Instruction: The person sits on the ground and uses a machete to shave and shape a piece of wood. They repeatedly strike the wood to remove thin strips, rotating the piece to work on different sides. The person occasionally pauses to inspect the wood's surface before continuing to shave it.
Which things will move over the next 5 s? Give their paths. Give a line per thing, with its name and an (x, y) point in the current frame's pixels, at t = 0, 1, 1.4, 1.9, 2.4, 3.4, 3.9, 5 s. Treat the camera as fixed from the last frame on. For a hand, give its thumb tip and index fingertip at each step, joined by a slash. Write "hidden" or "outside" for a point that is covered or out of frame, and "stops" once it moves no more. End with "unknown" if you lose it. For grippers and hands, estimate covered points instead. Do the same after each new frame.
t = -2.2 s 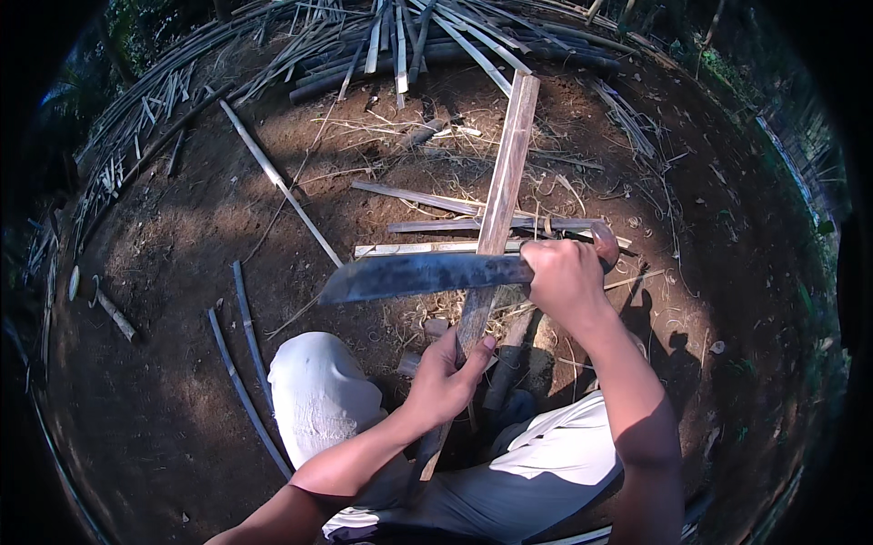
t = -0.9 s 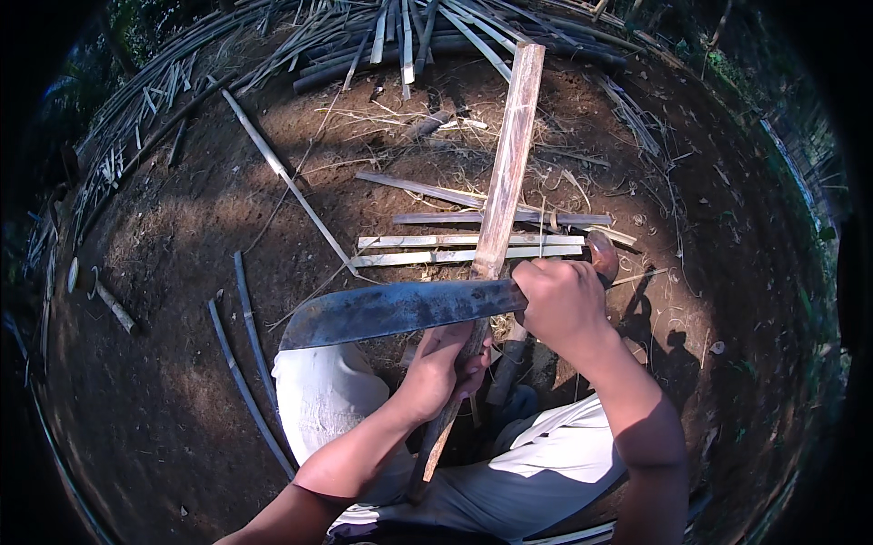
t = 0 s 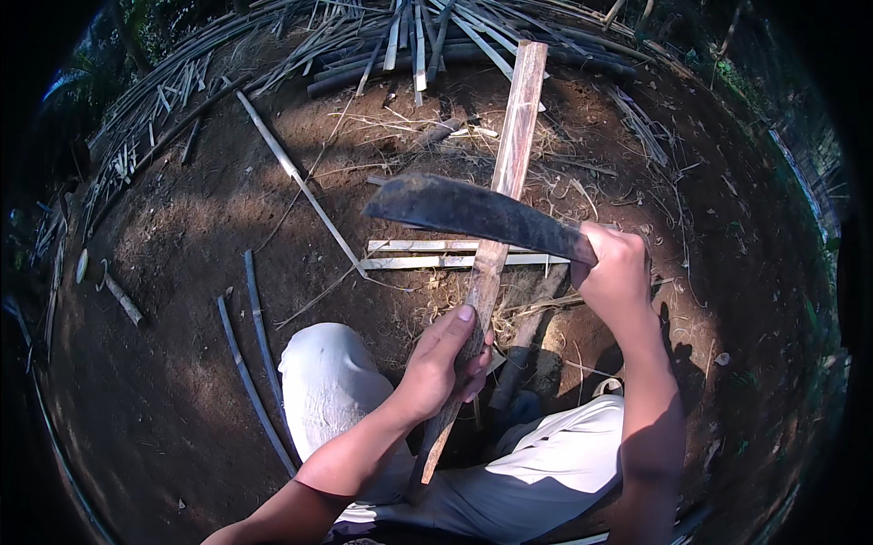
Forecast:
machete with wooden handle: (507, 222) (462, 285) (551, 190) (450, 309) (518, 160) (450, 277) (450, 278) (463, 242)
split bamboo slat: (490, 259) (472, 252) (451, 252) (479, 256) (468, 265) (487, 255) (481, 255) (471, 268)
left hand: (465, 306)/(488, 337) (457, 303)/(474, 326) (433, 294)/(459, 328) (461, 314)/(474, 346) (452, 313)/(464, 347) (476, 308)/(485, 323) (474, 318)/(477, 331) (469, 317)/(476, 329)
right hand: (583, 250)/(587, 247) (527, 253)/(530, 259) (590, 243)/(597, 244) (529, 282)/(529, 289) (570, 204)/(572, 209) (527, 275)/(525, 273) (525, 267)/(521, 269) (530, 258)/(522, 257)

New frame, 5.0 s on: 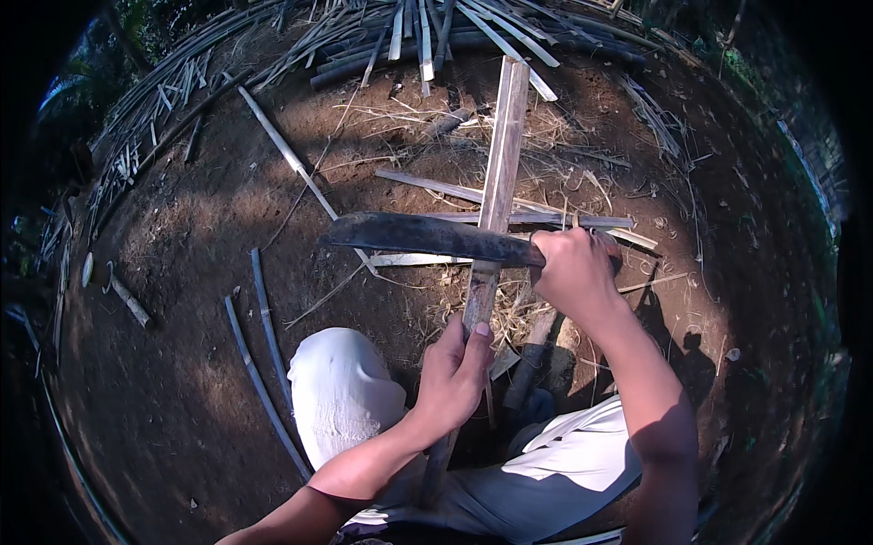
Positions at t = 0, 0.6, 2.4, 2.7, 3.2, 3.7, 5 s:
machete with wooden handle: (475, 243) (600, 134) (534, 159) (618, 92) (536, 173) (476, 291) (620, 136)
split bamboo slat: (484, 272) (520, 269) (513, 284) (549, 293) (521, 279) (502, 269) (524, 284)
left hand: (483, 325)/(490, 335) (511, 331)/(512, 348) (501, 337)/(504, 335) (521, 355)/(526, 352) (498, 326)/(508, 343) (492, 328)/(492, 329) (505, 326)/(504, 349)
right hand: (545, 259)/(537, 258) (606, 207)/(604, 211) (593, 200)/(587, 199) (645, 154)/(640, 160) (593, 225)/(600, 231) (548, 283)/(546, 283) (631, 207)/(634, 215)

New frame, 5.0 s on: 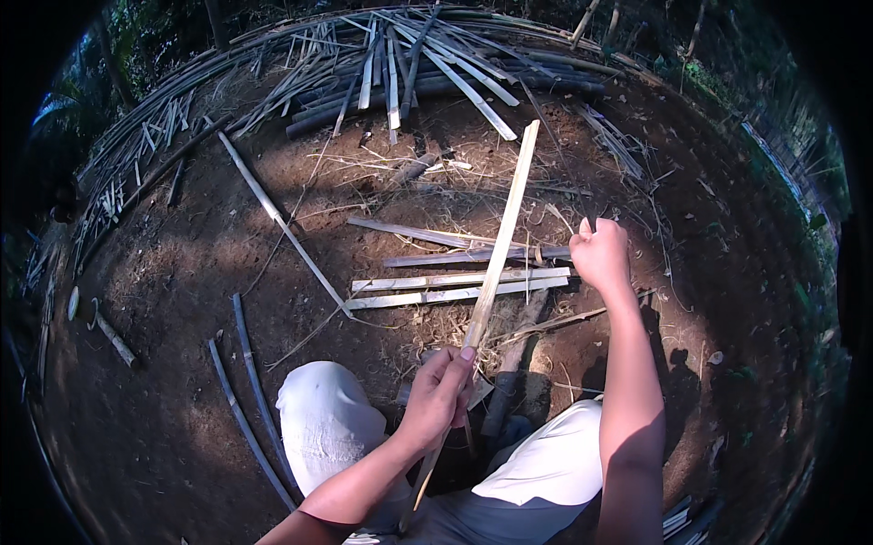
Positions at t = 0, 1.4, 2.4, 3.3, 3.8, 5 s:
machete with wooden handle: (567, 170) (613, 198) (493, 216) (626, 227) (497, 293) (483, 223)
split bamboo slat: (482, 313) (535, 318) (471, 306) (526, 302) (266, 286) (380, 343)
left hand: (467, 352)/(469, 373) (504, 384)/(502, 408) (440, 332)/(475, 363) (484, 363)/(505, 380) (347, 322)/(371, 302) (373, 372)/(377, 393)
right hand: (582, 234)/(586, 241) (590, 230)/(597, 242) (520, 280)/(537, 290) (586, 212)/(581, 229) (469, 345)/(469, 339) (492, 267)/(507, 253)

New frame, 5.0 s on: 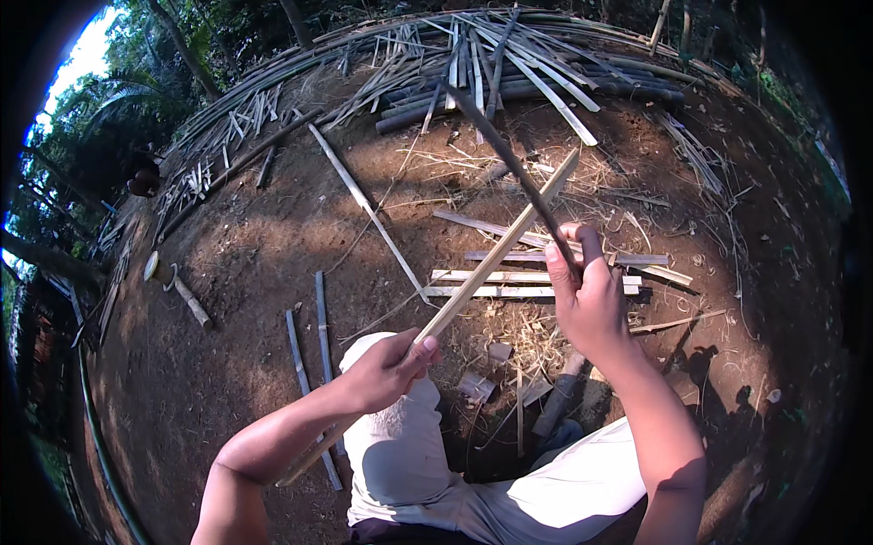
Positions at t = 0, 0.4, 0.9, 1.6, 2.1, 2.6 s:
machete with wooden handle: (543, 211) (472, 332) (476, 347) (672, 196) (503, 334) (515, 332)
split bamboo slat: (443, 316) (488, 314) (497, 326) (599, 340) (507, 312) (528, 321)
left hand: (432, 340)/(433, 363) (494, 340)/(493, 363) (512, 363)/(503, 369) (571, 414)/(558, 418) (517, 353)/(514, 366) (527, 385)/(513, 382)
right hand: (549, 252)/(565, 242) (522, 337)/(522, 332) (527, 333)/(529, 337) (662, 224)/(667, 230) (557, 346)/(553, 341) (567, 341)/(564, 340)

